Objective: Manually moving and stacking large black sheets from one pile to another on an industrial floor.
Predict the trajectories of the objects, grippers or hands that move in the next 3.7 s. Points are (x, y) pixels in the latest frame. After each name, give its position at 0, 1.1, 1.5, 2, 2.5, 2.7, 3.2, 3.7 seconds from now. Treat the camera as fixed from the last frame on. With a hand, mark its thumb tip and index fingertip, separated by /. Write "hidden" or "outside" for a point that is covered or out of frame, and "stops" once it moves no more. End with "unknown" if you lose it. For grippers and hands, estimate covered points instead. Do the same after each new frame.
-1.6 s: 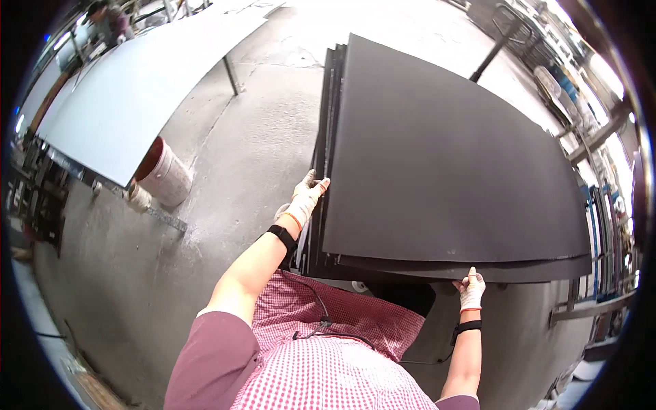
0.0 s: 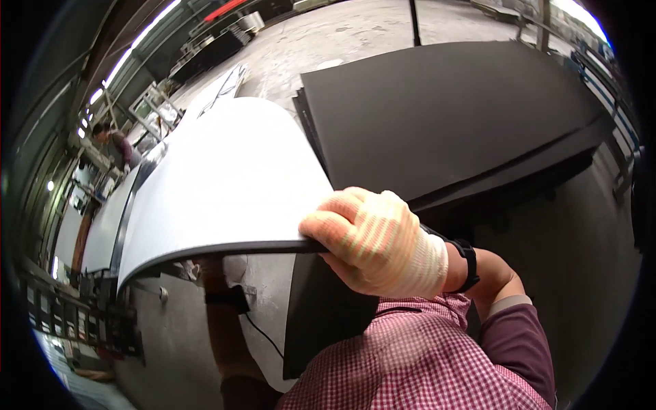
large black sheet with white backing: (226, 174) (481, 174) (459, 145) (442, 125) (434, 112) stops
large black sheet with white backing: (107, 225) (107, 225) (107, 225) (107, 225) (107, 225) (107, 225) (133, 240) (175, 201)
left hand: (246, 230)/(242, 213) (296, 258)/(267, 235) (328, 233)/(321, 223) (351, 212)/(341, 203) (229, 279)/(240, 272) (186, 268)/(198, 264) (251, 279)/(244, 279) (356, 294)/(358, 276)
right hand: (342, 234)/(327, 218) (506, 249)/(506, 258) (515, 192)/(515, 201) (520, 171)/(520, 179) (507, 138)/(514, 138) (472, 105)/(478, 103) (283, 176)/(283, 167) (218, 243)/(210, 234)

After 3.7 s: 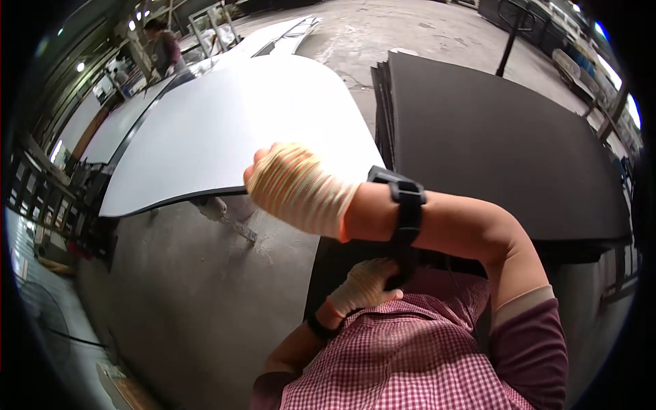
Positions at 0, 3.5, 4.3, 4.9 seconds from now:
large black sheet with white backing: (246, 118) (510, 151) (510, 151) hidden
large black sheet with white backing: (118, 125) (221, 146) (373, 116) (548, 204)
left hand: (390, 289)/(398, 272) (253, 240)/(249, 243) (269, 98)/(299, 96) (575, 84)/(570, 63)
right hand: (281, 190)/(273, 175) (355, 146)/(357, 134) (536, 271)/(552, 255) (575, 291)/(572, 289)

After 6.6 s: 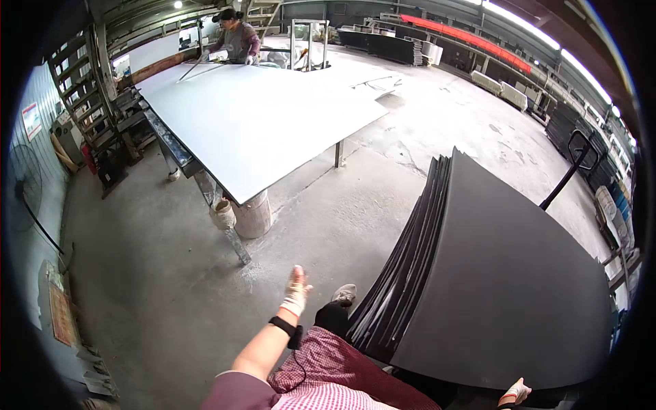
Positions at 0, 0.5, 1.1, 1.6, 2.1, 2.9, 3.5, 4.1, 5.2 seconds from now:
large black sheet with white backing: (256, 118) (253, 142) (248, 166) (353, 227) (513, 308) (488, 324) (504, 299) (516, 278) (516, 278)
large black sheet with white backing: hidden hidden (268, 120) (268, 120) (268, 120) (268, 120) (268, 120) (268, 120) (243, 162)
left hand: (299, 270)/(302, 269) (241, 192)/(231, 198) (304, 327)/(305, 322) (238, 222)/(265, 197) unknown
right hand: (524, 378)/(525, 388) (524, 279)/(533, 269) (234, 252)/(243, 201) outside outside outside (527, 376)/(515, 386) (552, 355)/(552, 361) (263, 263)/(261, 235)

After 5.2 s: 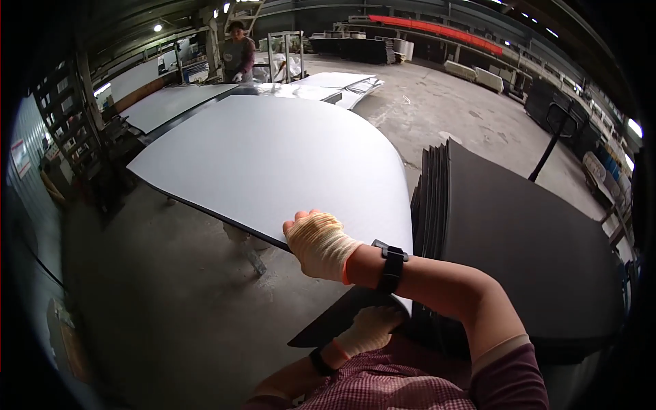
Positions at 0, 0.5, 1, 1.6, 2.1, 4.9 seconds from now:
large black sheet with white backing: (287, 164) (395, 203) (551, 327) (533, 299) (538, 259) hidden
large black sheet with white backing: (174, 105) (174, 105) (174, 105) (174, 105) (174, 105) (538, 296)
left hand: (397, 329)/(399, 319) (451, 66)/(440, 58) (626, 213)/(631, 174) (382, 294)/(372, 264) (440, 262)/(436, 240) (583, 121)/(594, 115)
right hand: (309, 255)/(303, 230) (522, 353)/(531, 348) (558, 370)/(558, 367) (536, 366)/(531, 373) (552, 336)/(548, 343) (553, 368)/(561, 370)

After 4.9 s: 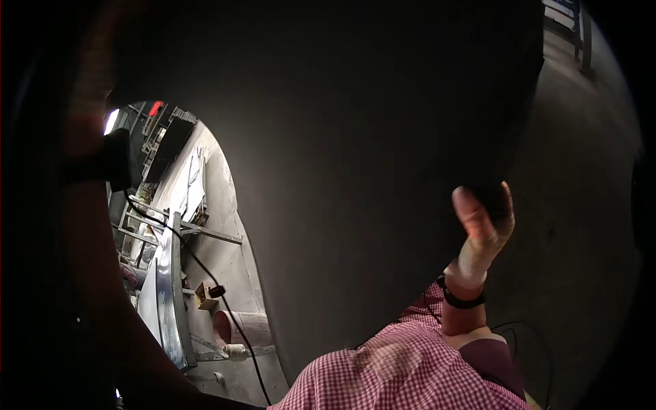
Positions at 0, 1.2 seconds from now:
large black sheet with white backing: (359, 154) (336, 137)
left hand: (151, 76)/(154, 47) (283, 253)/(280, 244)
right hand: (454, 197)/(475, 180) (463, 125)/(482, 126)

